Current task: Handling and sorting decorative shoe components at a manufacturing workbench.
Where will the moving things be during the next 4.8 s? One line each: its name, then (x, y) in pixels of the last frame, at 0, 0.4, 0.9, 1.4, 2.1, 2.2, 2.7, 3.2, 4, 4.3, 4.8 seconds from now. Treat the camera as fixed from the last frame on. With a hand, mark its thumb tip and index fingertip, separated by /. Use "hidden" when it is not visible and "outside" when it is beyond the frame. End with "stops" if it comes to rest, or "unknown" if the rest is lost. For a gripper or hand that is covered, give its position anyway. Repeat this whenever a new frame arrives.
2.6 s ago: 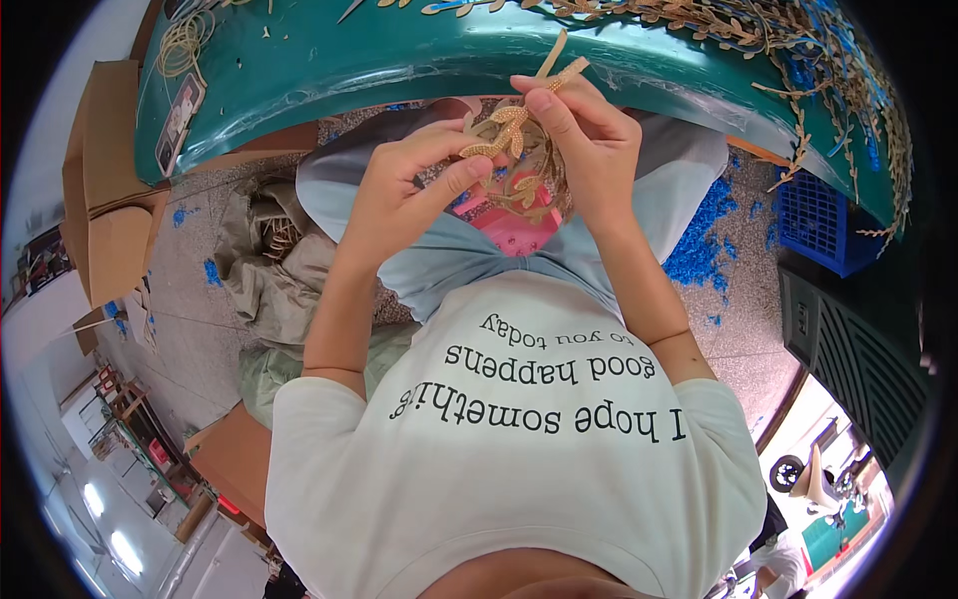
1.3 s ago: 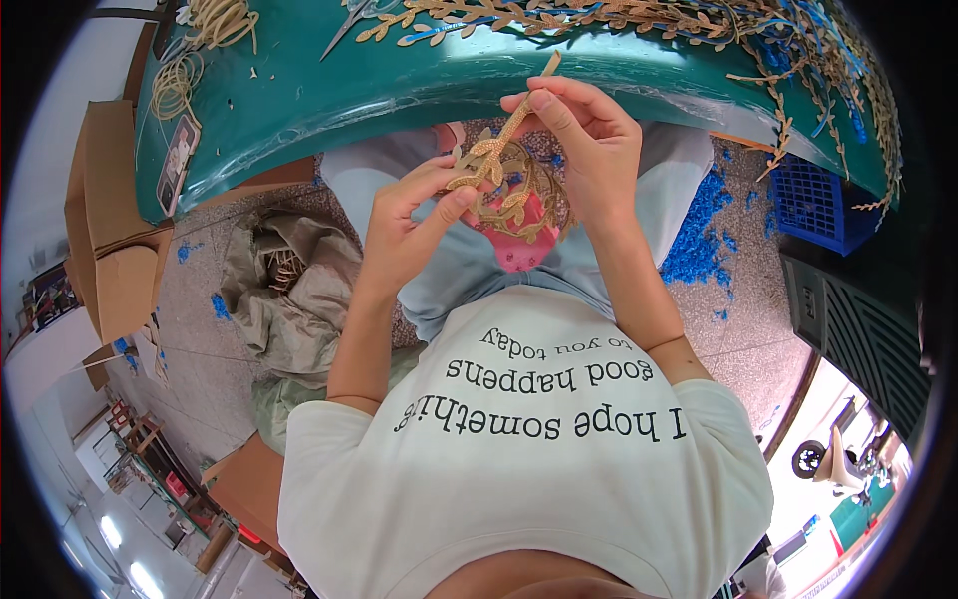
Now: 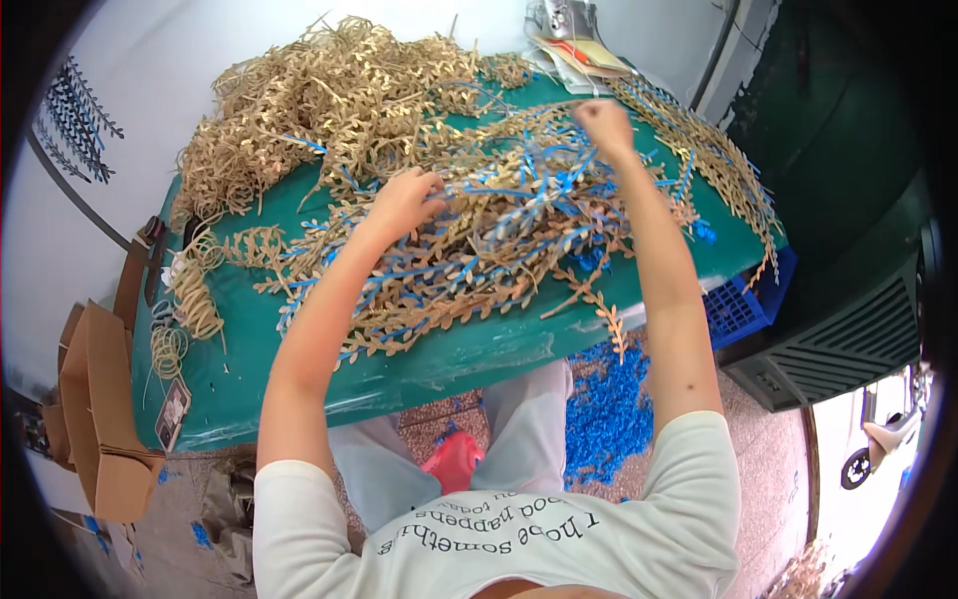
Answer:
gold leaf-shaped ribbon: (542, 195) (617, 162) (554, 133) (438, 189) (422, 228) (433, 335) (468, 447) (431, 458) (447, 445) (454, 437) (476, 428)
left hand: (442, 203)/(440, 188) (427, 190)/(429, 165) (406, 41)/(415, 27) (370, 190)/(372, 176) (269, 287)/(270, 256) (289, 354)/(294, 323) (361, 486)/(369, 463) (329, 486)/(338, 483) (371, 462)/(379, 462) (389, 459)/(391, 456) (372, 457)/(378, 457)
right hand: (575, 111)/(582, 113) (679, 41)/(682, 39) (695, 103)/(698, 99) (494, 193)/(497, 182) (639, 195)/(640, 178) (649, 286)/(645, 267) (417, 476)/(407, 458) (389, 481)/(396, 474) (391, 472)/(386, 464) (401, 464)/(400, 457) (413, 447)/(415, 443)

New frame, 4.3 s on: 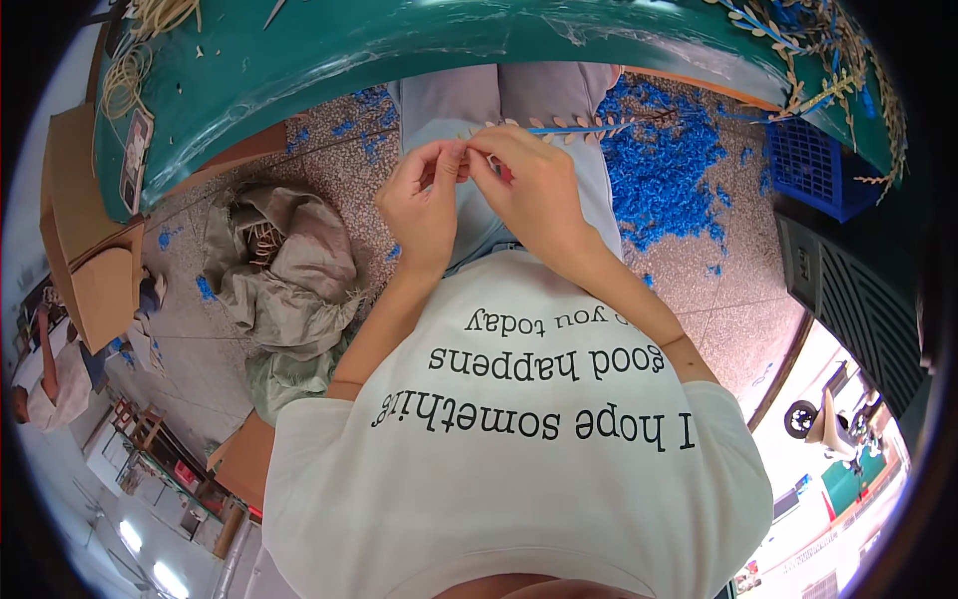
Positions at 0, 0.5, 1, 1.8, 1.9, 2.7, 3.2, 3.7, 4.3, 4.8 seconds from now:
gold leaf-shaped ribbon: (569, 129) (604, 126) (581, 109) (585, 109) (587, 109) (586, 108) (539, 109) (553, 119) (493, 104) (627, 141)
blue backing strip: hidden hidden hidden hidden hidden hidden (574, 104) (692, 180) (581, 106) (650, 176)
left hand: (454, 148)/(454, 144) (425, 142)/(434, 143) (453, 138)/(453, 137) (458, 139)/(460, 139) (457, 138)/(459, 138) (449, 131)/(454, 135) (410, 111)/(422, 115) (223, 125)/(251, 124) (130, 176)/(131, 192) (587, 158)/(589, 122)
right hand: (474, 157)/(475, 144) (498, 132)/(501, 126) (480, 145)/(481, 132) (480, 148)/(483, 136) (483, 148)/(488, 138) (489, 148)/(488, 129) (619, 100)/(604, 96) (800, 225)/(797, 220) (602, 110)/(610, 103) (675, 162)/(673, 170)

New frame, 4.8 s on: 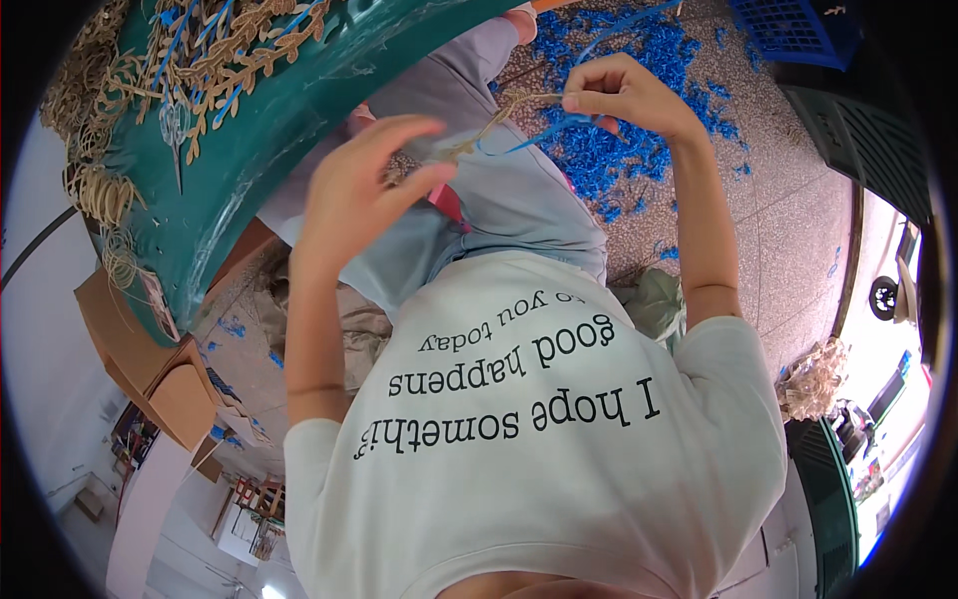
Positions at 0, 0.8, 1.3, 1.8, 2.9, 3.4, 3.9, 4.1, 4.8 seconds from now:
gold leaf-shaped ribbon: (501, 114) (474, 169) (476, 146) (489, 143) (517, 154) (523, 151) (502, 154) (513, 175) (500, 140)
blue backing strip: (546, 135) (594, 136) (648, 77) (600, 112) (589, 107) (605, 102) (598, 91) (512, 137) (494, 179)
left hand: (443, 170)/(431, 131) (390, 221)/(403, 216) (397, 213)/(400, 214) (406, 209)/(410, 207) (511, 165)/(509, 149) (516, 163)/(513, 154) (495, 165)/(486, 152) (498, 180)/(492, 170) (470, 148)/(462, 145)
right hand: (563, 105)/(574, 112) (589, 109)/(636, 125) (753, 41)/(744, 42) (740, 53)/(752, 47) (536, 164)/(542, 163) (540, 163)/(533, 166) (504, 139)/(506, 136) (497, 107)/(506, 102) (482, 248)/(499, 240)

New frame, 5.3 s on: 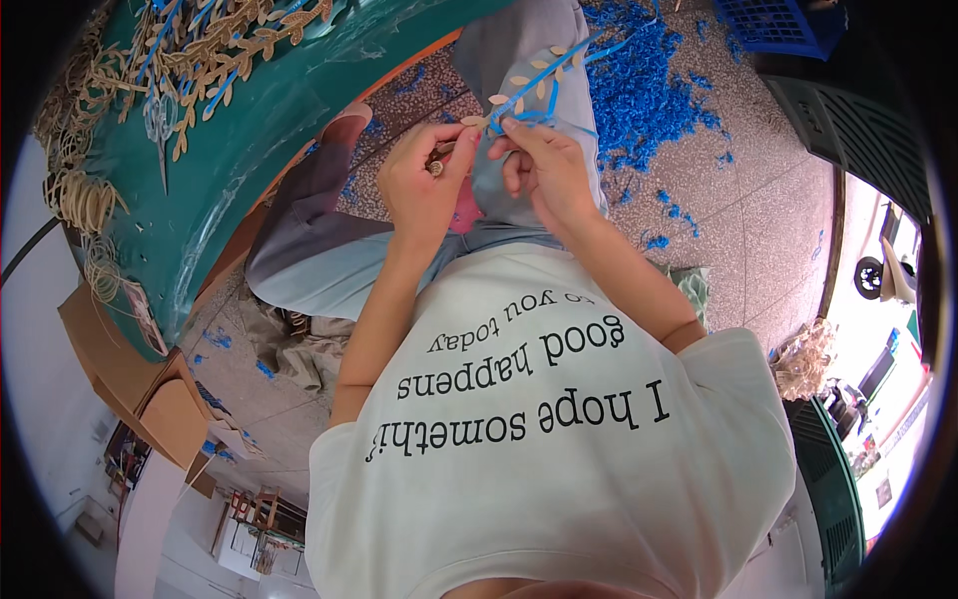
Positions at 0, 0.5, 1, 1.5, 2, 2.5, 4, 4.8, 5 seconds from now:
gold leaf-shaped ribbon: (506, 108) (503, 122) (505, 112) (528, 125) (500, 99) (492, 114) (404, 122) (481, 220) (307, 66)
blue backing strip: (539, 111) (541, 142) (548, 139) (677, 80) hidden hidden hidden hidden hidden
left hand: (470, 138)/(461, 136) (453, 131)/(454, 128) (462, 133)/(456, 128) (467, 155)/(463, 148) (434, 147)/(431, 142) (424, 173)/(414, 145) (374, 105)/(387, 111) (371, 145)/(379, 151) (373, 149)/(385, 153)
right hand: (513, 122)/(499, 141) (490, 190)/(489, 201) (483, 152)/(478, 154) (744, 70)/(742, 88) (605, 115)/(628, 117) (577, 46)/(568, 48) (478, 125)/(472, 102) unknown

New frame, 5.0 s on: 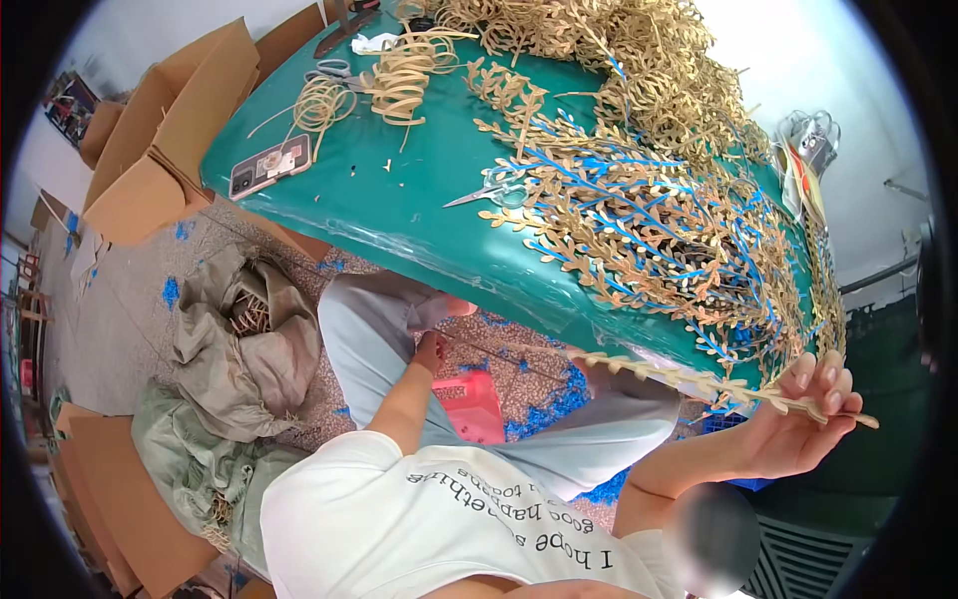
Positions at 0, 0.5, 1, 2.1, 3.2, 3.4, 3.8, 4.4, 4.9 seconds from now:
gold leaf-shaped ribbon: (666, 374) (594, 416) (562, 360) (525, 357) (516, 363) (514, 364) (513, 372) (551, 352) (562, 349)
single coiled tan strip: hidden hidden hidden (387, 42) (405, 45) (361, 32) (392, 16) (508, 234) (552, 248)
bundle of coiled tan strips: (404, 75) (404, 75) (404, 75) outside (379, 95) stops
left hand: (429, 331)/(432, 343) (479, 340)/(482, 338) (588, 365)/(591, 354) outside (360, 16)/(362, 23) (323, 29)/(325, 33) (350, 11)/(365, 17) (501, 200)/(516, 196) (529, 298)/(532, 260)
right hand: (848, 431)/(852, 409) (620, 343)/(614, 330) (573, 370)/(567, 357) (535, 369)/(534, 362) unknown

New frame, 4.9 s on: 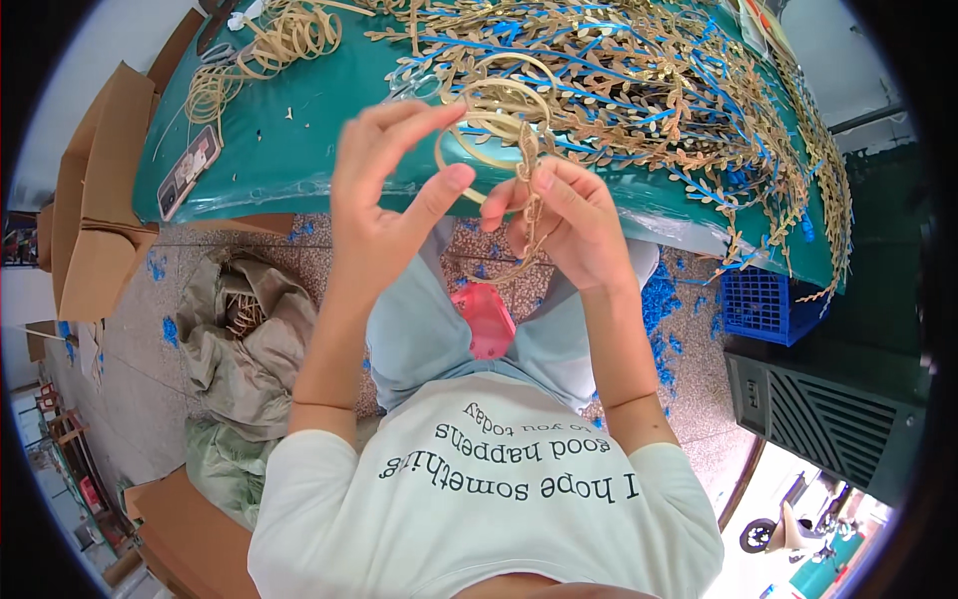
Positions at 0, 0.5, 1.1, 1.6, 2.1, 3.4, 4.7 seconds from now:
gold leaf-shaped ribbon: (528, 225) (513, 227) (522, 227) (518, 244) (518, 240) (491, 187) (480, 241)
single coiled tan strip: (498, 120) (512, 103) (487, 116) (482, 141) (485, 144) (372, 238) (416, 281)
left hand: (468, 173)/(460, 129) (491, 170)/(478, 146) (466, 175)/(487, 151) (494, 138)/(496, 120) (507, 126)/(506, 106) (389, 109)/(398, 95) (424, 206)/(414, 206)
right hand: (542, 167)/(517, 195) (522, 148)/(504, 159) (548, 147)/(526, 172) (567, 135)/(555, 178) (560, 130)/(550, 171) (516, 215)/(519, 167) (499, 228)/(477, 238)

